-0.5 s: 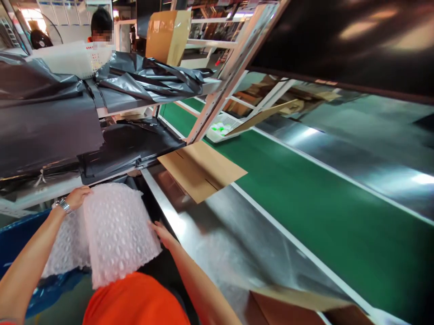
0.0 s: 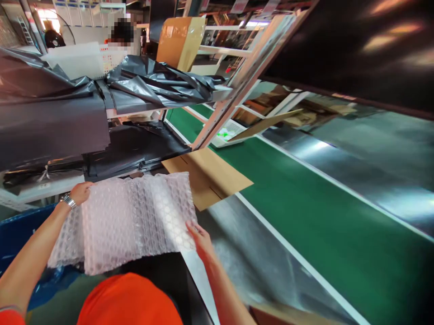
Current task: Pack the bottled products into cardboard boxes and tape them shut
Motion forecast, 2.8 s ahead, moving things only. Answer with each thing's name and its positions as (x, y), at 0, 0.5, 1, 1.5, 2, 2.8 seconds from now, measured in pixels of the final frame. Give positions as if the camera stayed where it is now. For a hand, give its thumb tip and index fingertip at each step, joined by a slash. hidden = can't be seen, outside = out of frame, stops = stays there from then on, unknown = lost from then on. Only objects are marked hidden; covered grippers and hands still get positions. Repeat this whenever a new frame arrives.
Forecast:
bubble wrap sheet: (139, 219) (170, 239) (180, 266) (183, 269) (190, 275) (193, 279)
left hand: (89, 191)/(95, 190) (129, 196)/(129, 201) (153, 201)/(149, 205) unknown
right hand: (184, 222)/(184, 223) (222, 236)/(234, 230) (180, 212)/(188, 223) (171, 208)/(178, 220) (184, 218)/(191, 233) (171, 212)/(172, 225)

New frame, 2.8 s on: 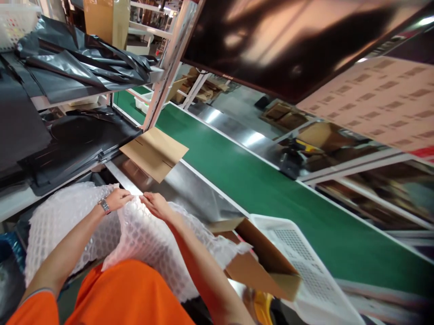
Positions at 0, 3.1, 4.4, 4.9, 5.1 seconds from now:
bubble wrap sheet: (166, 242) (258, 266) (226, 248) (210, 235) (220, 236)
small cardboard box: (254, 260) (254, 260) (254, 260) (280, 258) (292, 258)
left hand: (134, 196)/(129, 203) (250, 262)/(251, 252) (229, 238)/(231, 240) (211, 247)/(208, 229) (221, 252)/(217, 232)
right hand: (138, 196)/(141, 205) (269, 289)/(262, 270) (220, 252)/(225, 251) (210, 250)/(213, 251) (218, 249)/(218, 254)

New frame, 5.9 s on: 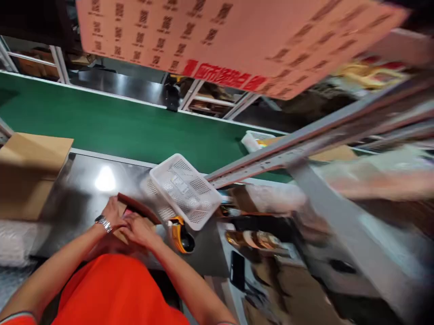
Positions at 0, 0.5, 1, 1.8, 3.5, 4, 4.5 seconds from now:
small cardboard box: (132, 224) (128, 224) (133, 225) (125, 226) (131, 235) (131, 237) (128, 232)
yellow tape dispenser: (181, 235) (181, 235) (181, 235) (181, 235) hidden (145, 235) (142, 237)
left hand: (123, 223)/(120, 203) (131, 219)/(114, 193) (118, 240)/(131, 211) (121, 241)/(134, 211) (131, 217)/(128, 199) (135, 214)/(126, 227) (118, 213)/(115, 214)

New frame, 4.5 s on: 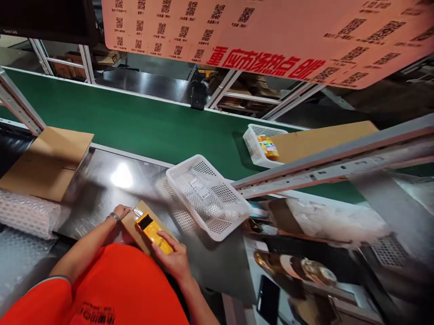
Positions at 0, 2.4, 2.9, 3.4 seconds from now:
small cardboard box: (141, 229) (148, 211) stops
yellow tape dispenser: (153, 234) (181, 252) (159, 233) (177, 256)
left hand: (132, 207)/(129, 208) (154, 216)/(152, 218) (148, 200)/(140, 209) (145, 196)/(139, 189)
right hand: (154, 243)/(155, 232) (183, 263)/(182, 249) (158, 246)/(160, 233) (175, 266)/(177, 256)

